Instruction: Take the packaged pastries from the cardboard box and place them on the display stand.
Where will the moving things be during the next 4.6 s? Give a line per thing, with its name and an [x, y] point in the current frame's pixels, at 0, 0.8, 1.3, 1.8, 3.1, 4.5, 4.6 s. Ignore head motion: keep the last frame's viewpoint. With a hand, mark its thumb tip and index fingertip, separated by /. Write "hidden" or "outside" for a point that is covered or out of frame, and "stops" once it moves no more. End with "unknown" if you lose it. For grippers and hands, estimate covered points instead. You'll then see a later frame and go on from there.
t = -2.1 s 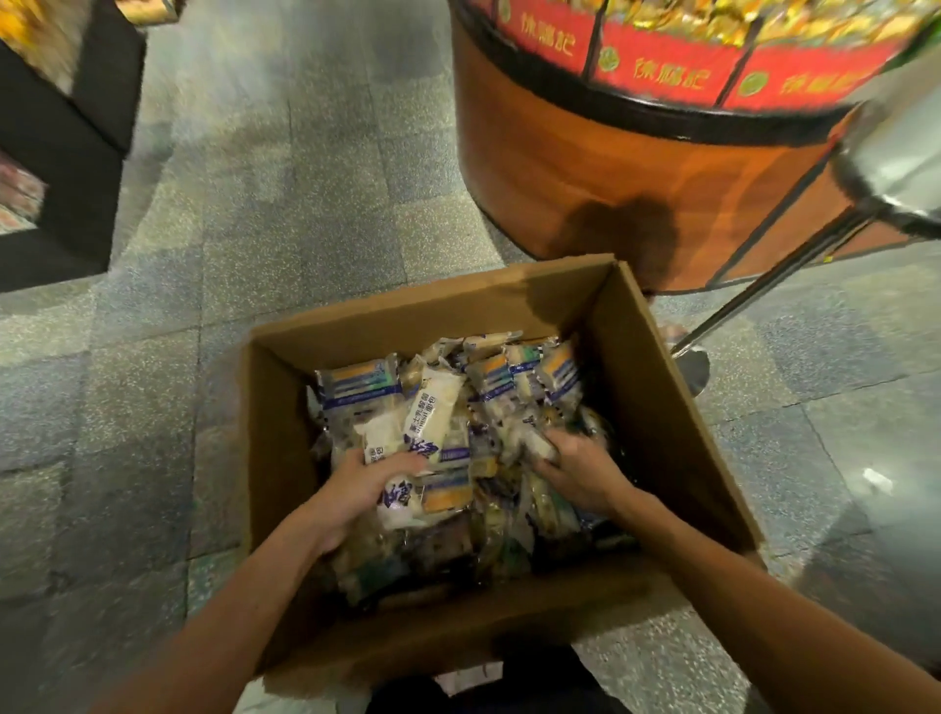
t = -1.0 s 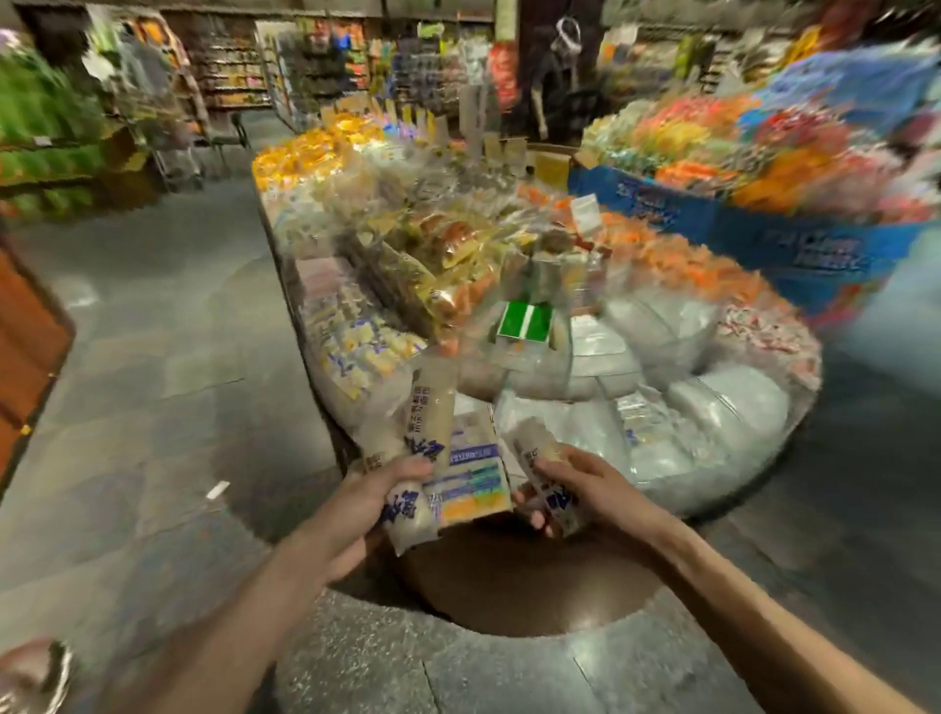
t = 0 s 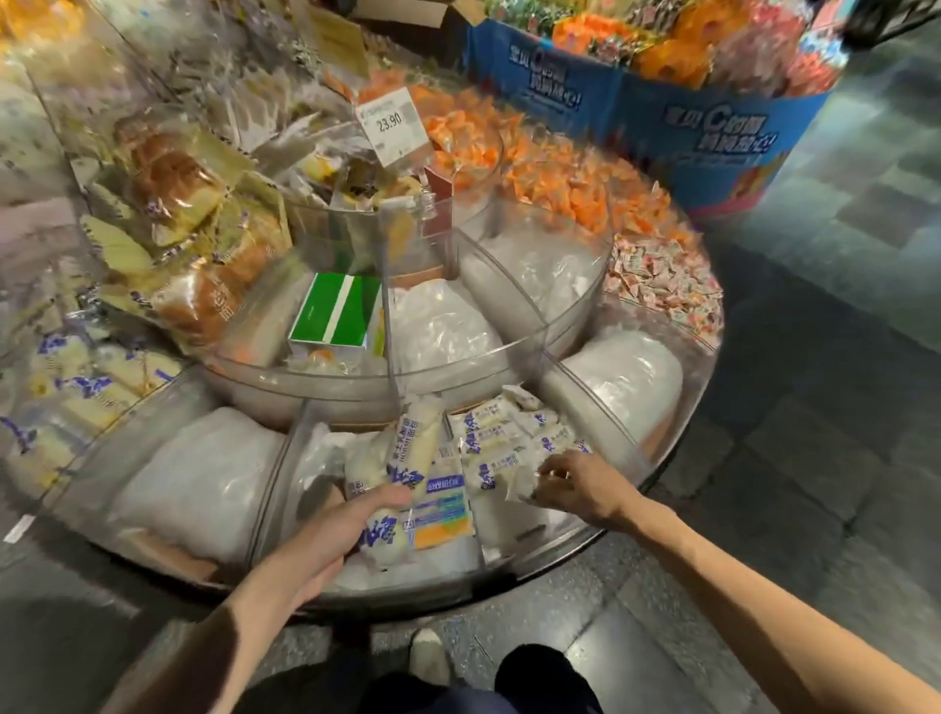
square toast packet with blue and orange stripes: [438, 505] [478, 476] [578, 462] [620, 442] [618, 433] [598, 408] [601, 402]
bunch of small white pastry packets: [394, 474] [425, 468] [525, 444] [511, 469] [497, 442] [495, 459] [495, 459]
left hand: [432, 509]/[411, 474] [461, 470]/[449, 469] [568, 441]/[542, 437] [534, 490]/[515, 431] [501, 411]/[485, 393] [489, 386]/[488, 366] [496, 398]/[487, 391]
right hand: [533, 493]/[541, 482] [496, 415]/[486, 449] [547, 428]/[547, 416] [612, 404]/[612, 408] [608, 400]/[604, 407] [588, 383]/[589, 378] [591, 375]/[597, 372]

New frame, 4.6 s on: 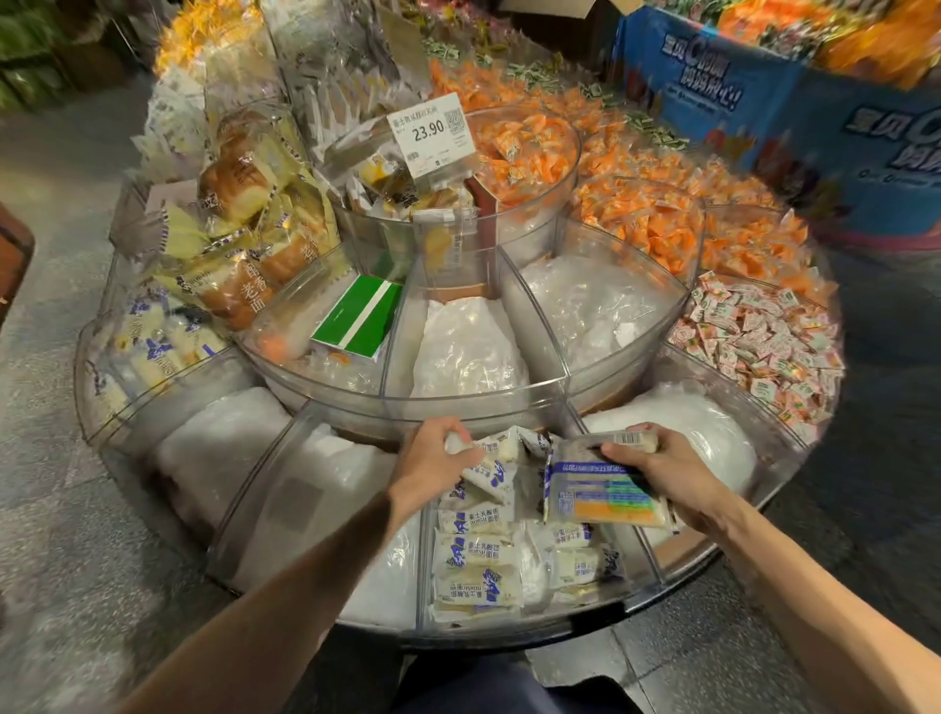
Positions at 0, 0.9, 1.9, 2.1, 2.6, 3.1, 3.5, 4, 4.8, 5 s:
square toast packet with blue and orange stripes: [606, 486] [520, 448] outside outside outside [52, 210] [125, 199] [131, 203] hidden hidden
left hand: [483, 448]/[474, 439] [484, 457]/[479, 431] outside outside outside [78, 216]/[93, 219] [158, 231]/[180, 220] [173, 227]/[192, 222] outside outside
right hand: [599, 451]/[614, 446] [529, 469]/[522, 453] outside outside outside [79, 235]/[90, 250] [152, 240]/[187, 243] [160, 237]/[191, 241] outside outside

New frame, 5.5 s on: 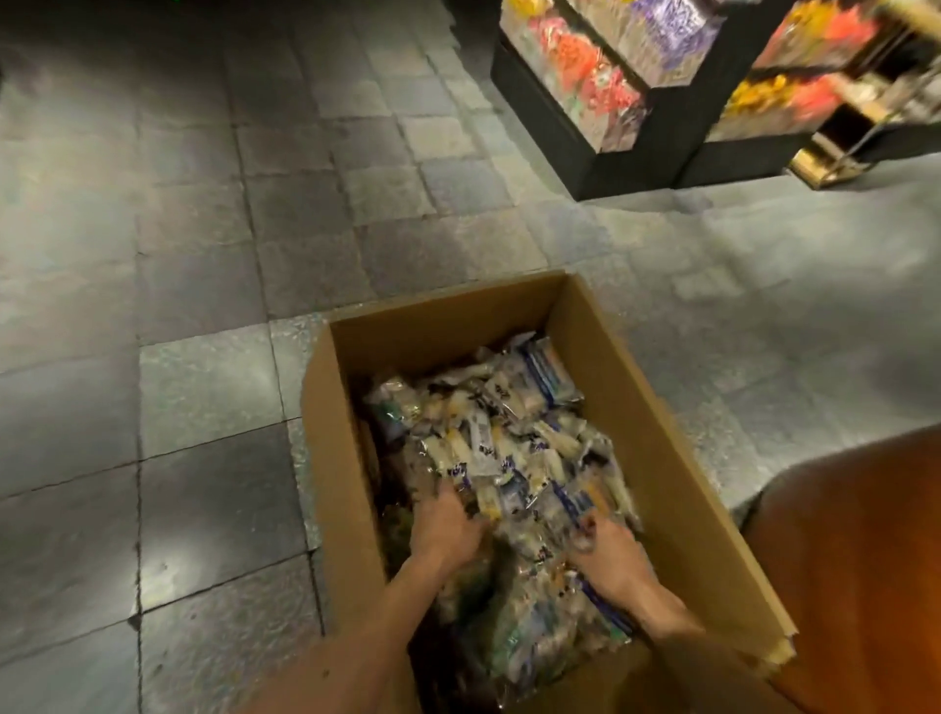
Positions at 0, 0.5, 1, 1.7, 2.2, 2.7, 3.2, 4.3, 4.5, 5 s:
slim white pastry packet with blue text: [479, 442] [479, 442] [464, 444] [451, 457] [475, 428] [194, 711] hidden hidden hidden hidden
pale yellow cake packets with blue print: hidden hidden hidden [467, 491] [482, 489] outside hidden hidden hidden hidden
yellow Horsh cake packet: hidden hidden hidden [510, 479] [547, 482] outside hidden hidden hidden hidden
pair of slim pastry packets with blue bands: hidden hidden hidden [529, 440] [576, 454] [466, 659] hidden hidden hidden hidden
left hand: [492, 510]/[456, 481] [523, 426]/[450, 406] [485, 450]/[448, 428] [484, 462]/[441, 457] [506, 456]/[466, 426] outside unknown
right hand: [559, 545]/[570, 522] [537, 441]/[576, 400] [529, 443]/[548, 442] [498, 455]/[529, 444] [550, 479]/[565, 455] outside/[439, 670] unknown

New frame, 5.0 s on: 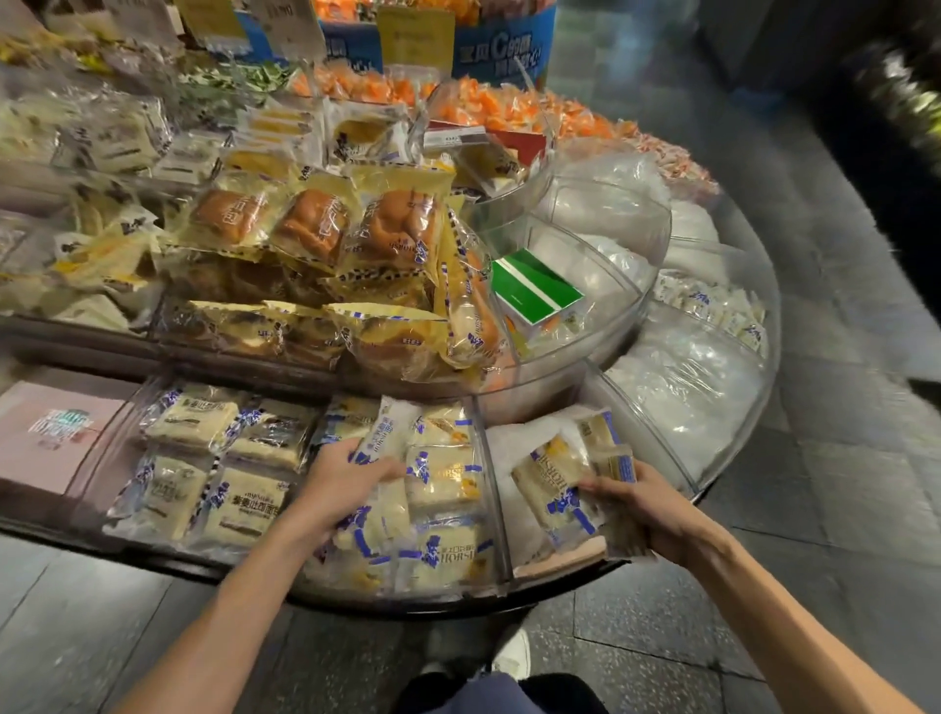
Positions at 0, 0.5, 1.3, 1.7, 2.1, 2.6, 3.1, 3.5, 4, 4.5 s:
slim white pastry packet with blue text: [382, 437] [430, 469] [463, 532] [450, 445] [485, 425] [358, 463] [354, 398] [362, 408] [382, 386] [658, 430]
pale yellow cake packets with blue print: [375, 523] [412, 556] [423, 572] [445, 531] [508, 528] [407, 486] [347, 436] [356, 434] [357, 440] hidden
yellow Horsh cake packet: [556, 486] [482, 494] [441, 474] hidden hidden hidden hidden hidden hidden hidden
pair of slim pastry packets with blue bands: [613, 471] [523, 504] [573, 528] [554, 499] [579, 475] [482, 474] [462, 479] [461, 477] [495, 482] [734, 472]
left hand: [414, 460]/[392, 450] [449, 513]/[438, 494] [452, 554]/[463, 519] [479, 481]/[469, 468] [518, 453]/[499, 436] [395, 485]/[381, 462] [326, 411]/[357, 392] [331, 404]/[360, 381] [397, 414]/[393, 394] [656, 413]/[642, 438]
right hand: [580, 485]/[576, 477] [483, 521]/[487, 501] [535, 522]/[541, 510] [521, 493]/[519, 496] [536, 497]/[538, 478] [444, 480]/[451, 464] [417, 476]/[435, 471] [417, 468]/[439, 465] [459, 469]/[467, 473] [694, 450]/[679, 453]

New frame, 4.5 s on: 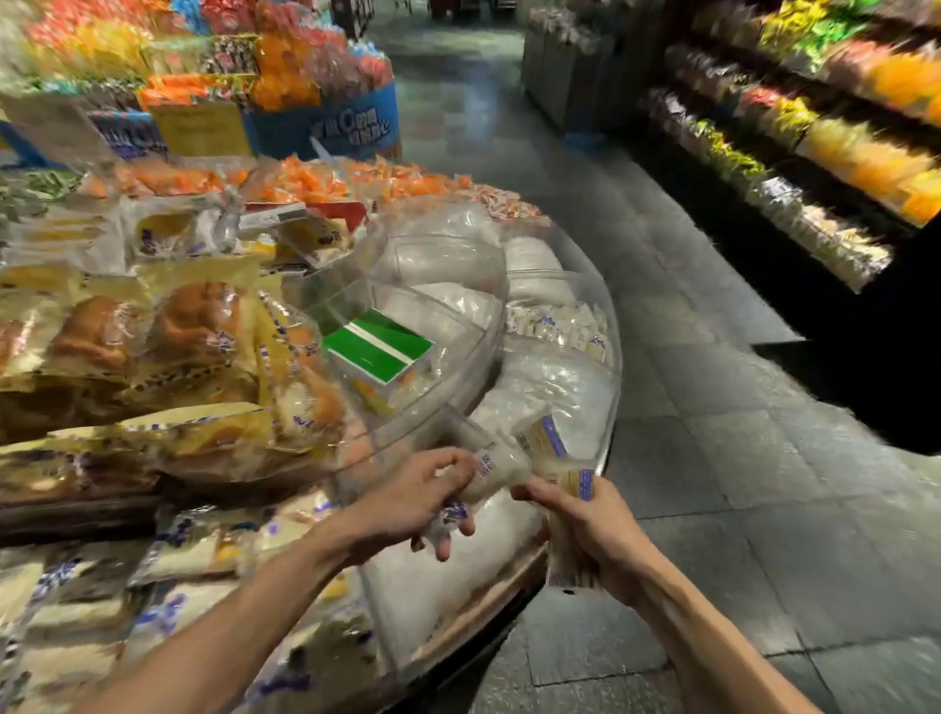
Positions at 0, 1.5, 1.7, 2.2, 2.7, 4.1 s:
slim white pastry packet with blue text: [482, 474] [535, 299] [526, 306] [533, 298] [541, 290] hidden
pair of slim pastry packets with blue bands: [565, 493] [601, 238] [601, 235] [588, 239] [587, 238] [573, 247]
left hand: [482, 455]/[481, 482] [536, 285]/[529, 296] [535, 296]/[521, 302] [562, 233]/[573, 254] [576, 285]/[565, 281] [561, 237]/[559, 244]
right hand: [521, 484]/[521, 486] [596, 248]/[597, 252] [595, 243]/[591, 248] [609, 242]/[600, 248] [582, 248]/[568, 246] [588, 250]/[563, 240]

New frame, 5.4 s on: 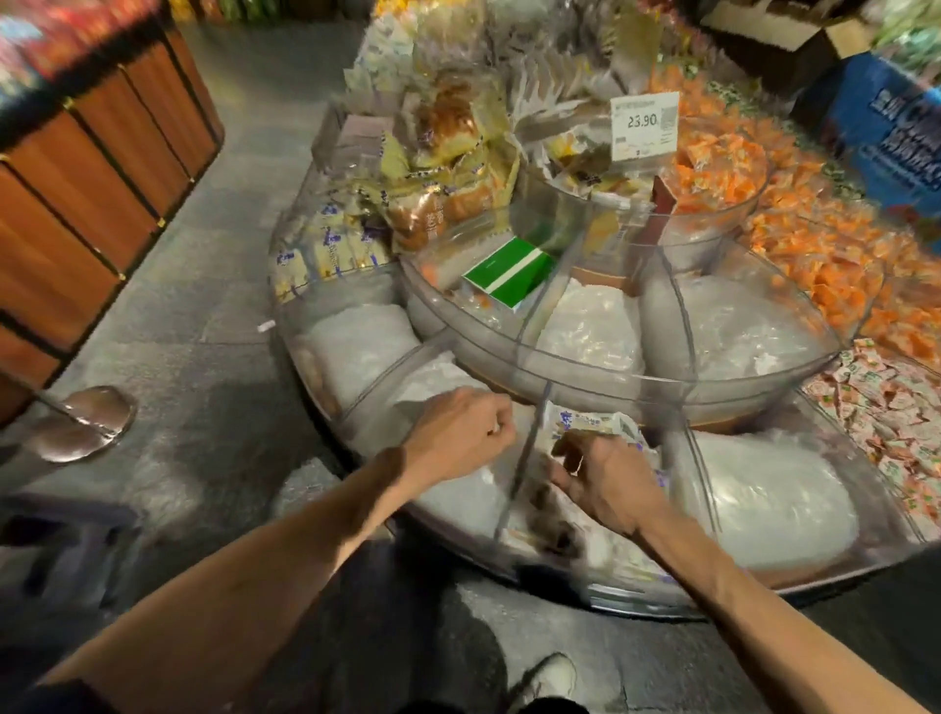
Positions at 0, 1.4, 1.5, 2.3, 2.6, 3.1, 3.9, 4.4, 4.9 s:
yellow Horsh cake packet bunch: hidden outside outside outside outside outside outside outside [126, 374]
striped toast packet with green patch: hidden outside outside outside outside outside outside outside [87, 373]
left hand: [511, 418]/[505, 428] outside outside outside outside outside outside outside [109, 354]/[157, 336]
right hand: [544, 461]/[556, 459] outside outside outside outside outside outside outside [112, 376]/[177, 352]

